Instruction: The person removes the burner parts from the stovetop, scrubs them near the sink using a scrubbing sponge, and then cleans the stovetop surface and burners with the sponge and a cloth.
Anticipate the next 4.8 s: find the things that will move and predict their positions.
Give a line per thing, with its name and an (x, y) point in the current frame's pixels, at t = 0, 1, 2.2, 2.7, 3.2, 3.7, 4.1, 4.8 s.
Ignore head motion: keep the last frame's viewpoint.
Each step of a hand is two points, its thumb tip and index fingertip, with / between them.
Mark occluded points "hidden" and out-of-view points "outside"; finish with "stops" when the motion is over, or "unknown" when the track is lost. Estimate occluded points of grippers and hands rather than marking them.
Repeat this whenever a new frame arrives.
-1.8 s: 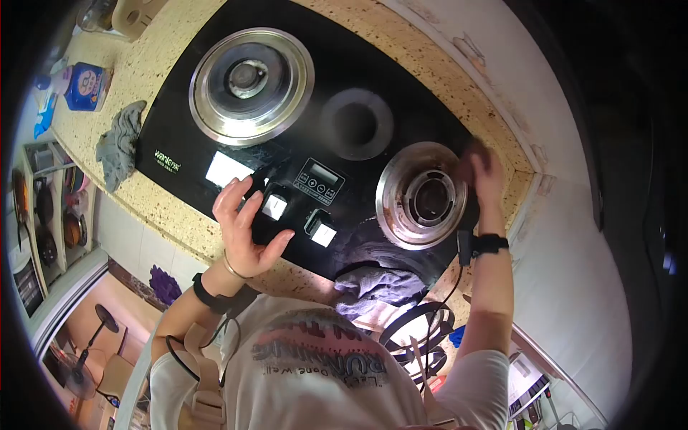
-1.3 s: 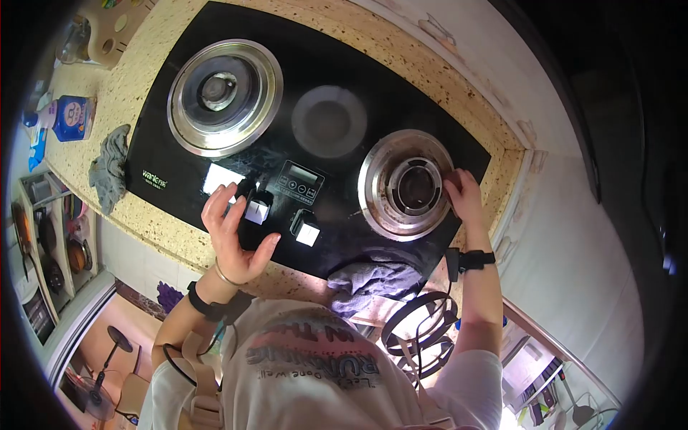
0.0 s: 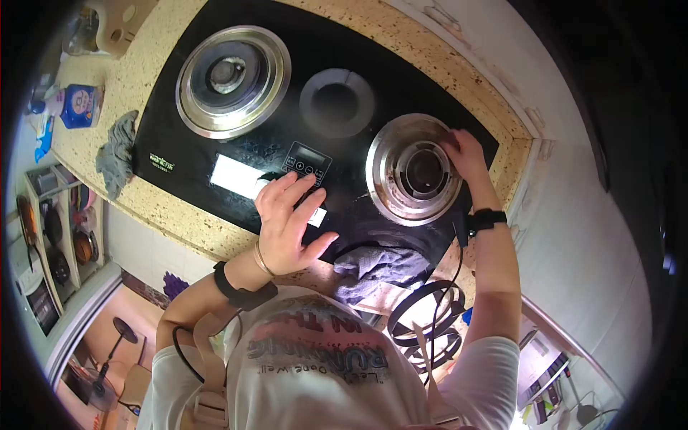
maroon scrubbing sponge: (447, 141) (424, 250) (393, 158) (395, 152) (427, 126) (413, 133) (414, 138) (401, 144)
left hand: (331, 234)/(318, 190) (402, 194)/(414, 185) (366, 186)/(396, 170) (378, 179)/(400, 161) (397, 142)/(425, 133) (387, 157)/(410, 148) (407, 141)/(415, 138) (391, 154)/(394, 151)
right hand: (445, 145)/(448, 136) (424, 253)/(428, 245) (392, 237)/(397, 234) stops

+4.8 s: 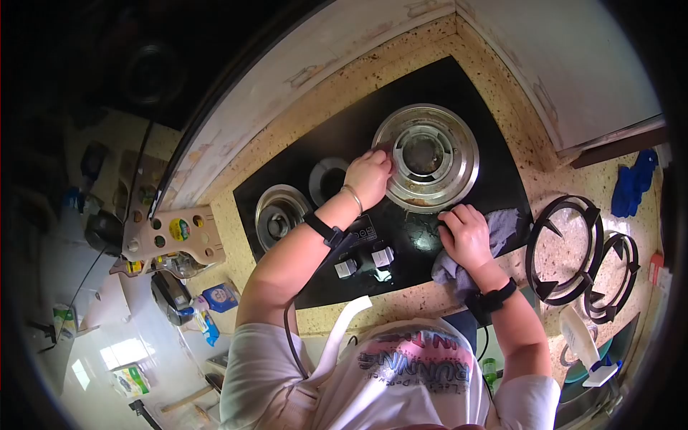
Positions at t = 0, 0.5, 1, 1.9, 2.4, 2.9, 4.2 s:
maroon scrubbing sponge: (386, 160) (384, 171) (436, 185) (431, 254) (468, 272) (442, 277) (411, 288)
lavender-gray cloth: (469, 253) (469, 253) (469, 253) (514, 233) (518, 234) (479, 233) (241, 337)
greenish-gray cloth: (262, 303) (262, 303) (262, 303) (262, 303) (262, 303) (262, 303) (259, 322)
left hand: (389, 173)/(388, 169) (383, 196)/(386, 185) (429, 215)/(440, 196) (406, 289)/(411, 276) (430, 315)/(436, 309) (402, 319)/(405, 314) (259, 343)/(247, 338)
right hand: (445, 228)/(445, 220) (445, 230)/(445, 222) (450, 228)/(451, 222) (536, 238)/(526, 221) (534, 260)/(532, 231) (512, 214)/(492, 201) (252, 318)/(253, 319)

